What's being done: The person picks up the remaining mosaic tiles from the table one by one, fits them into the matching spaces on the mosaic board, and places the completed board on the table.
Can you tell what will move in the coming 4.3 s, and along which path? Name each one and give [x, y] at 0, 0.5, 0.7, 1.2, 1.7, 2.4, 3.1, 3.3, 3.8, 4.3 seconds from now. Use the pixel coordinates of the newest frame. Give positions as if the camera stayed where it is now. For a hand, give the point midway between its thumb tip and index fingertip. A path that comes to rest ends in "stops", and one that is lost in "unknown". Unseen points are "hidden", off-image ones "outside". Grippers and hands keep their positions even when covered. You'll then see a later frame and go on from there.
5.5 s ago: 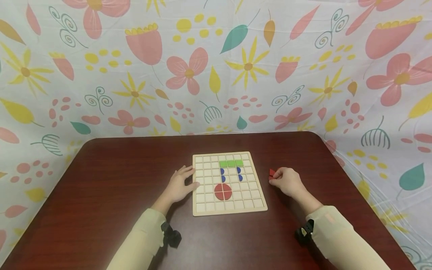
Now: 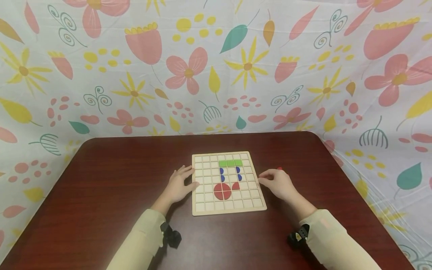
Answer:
red quarter-circle tile: [272, 172] [272, 172] [272, 172] [271, 171] [271, 171] [271, 173] [267, 175] [266, 176] [261, 179] [256, 180]
right hand: [266, 178] [274, 174] [277, 173] [279, 172] [278, 171] [279, 172] [275, 172] [274, 172] [268, 175] [263, 178]

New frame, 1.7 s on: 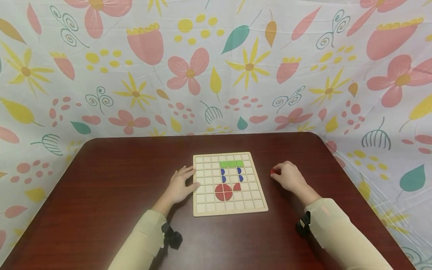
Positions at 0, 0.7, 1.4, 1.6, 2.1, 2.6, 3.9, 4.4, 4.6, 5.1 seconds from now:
red quarter-circle tile: [273, 172] [273, 174] [269, 176] [267, 177] [262, 180] [257, 181] [249, 185] [245, 185] stops
right hand: [280, 172] [280, 173] [276, 173] [275, 173] [269, 176] [265, 179] [255, 182] [252, 183] stops

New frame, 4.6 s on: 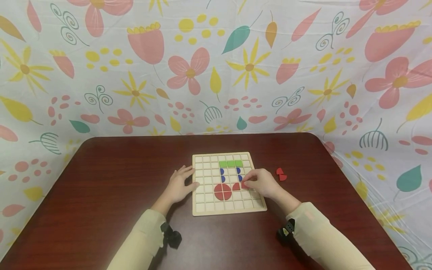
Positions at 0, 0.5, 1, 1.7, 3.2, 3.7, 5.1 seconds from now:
right hand: [250, 183] [249, 183] [250, 183] [254, 180] [273, 175] [283, 176] [291, 180]

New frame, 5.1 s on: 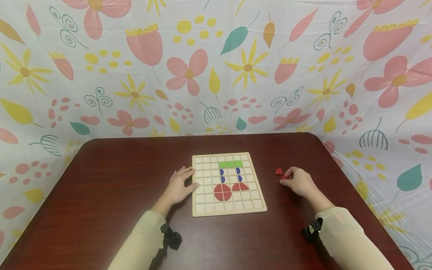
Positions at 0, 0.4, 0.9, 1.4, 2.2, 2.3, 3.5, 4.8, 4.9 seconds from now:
red quarter-circle tile: [282, 178] [282, 178] [279, 177] [274, 178] [268, 180] [267, 180] [252, 185] [238, 193] [238, 193]
right hand: [291, 180] [291, 178] [287, 177] [283, 178] [277, 180] [276, 179] [261, 186] [247, 192] [247, 192]

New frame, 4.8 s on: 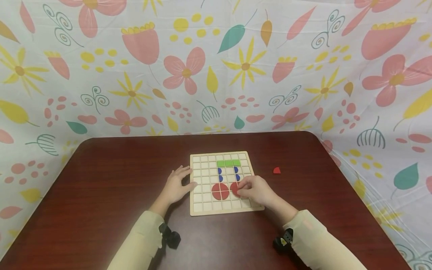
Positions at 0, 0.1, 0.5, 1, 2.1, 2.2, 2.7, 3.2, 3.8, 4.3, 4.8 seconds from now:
right hand: [245, 191] [244, 191] [243, 192] [244, 190] [259, 182] [261, 181] [267, 179] [276, 174] [282, 171] [284, 173] [285, 174]

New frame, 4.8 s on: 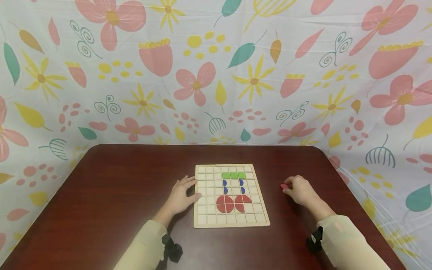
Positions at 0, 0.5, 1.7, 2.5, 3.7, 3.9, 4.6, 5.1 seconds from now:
red quarter-circle tile: [284, 187] [285, 187] [282, 189] [277, 193] [261, 199] [258, 199] [252, 202] [249, 202]
right hand: [291, 188] [291, 188] [289, 187] [284, 189] [269, 195] [266, 197] [261, 199] [258, 201]

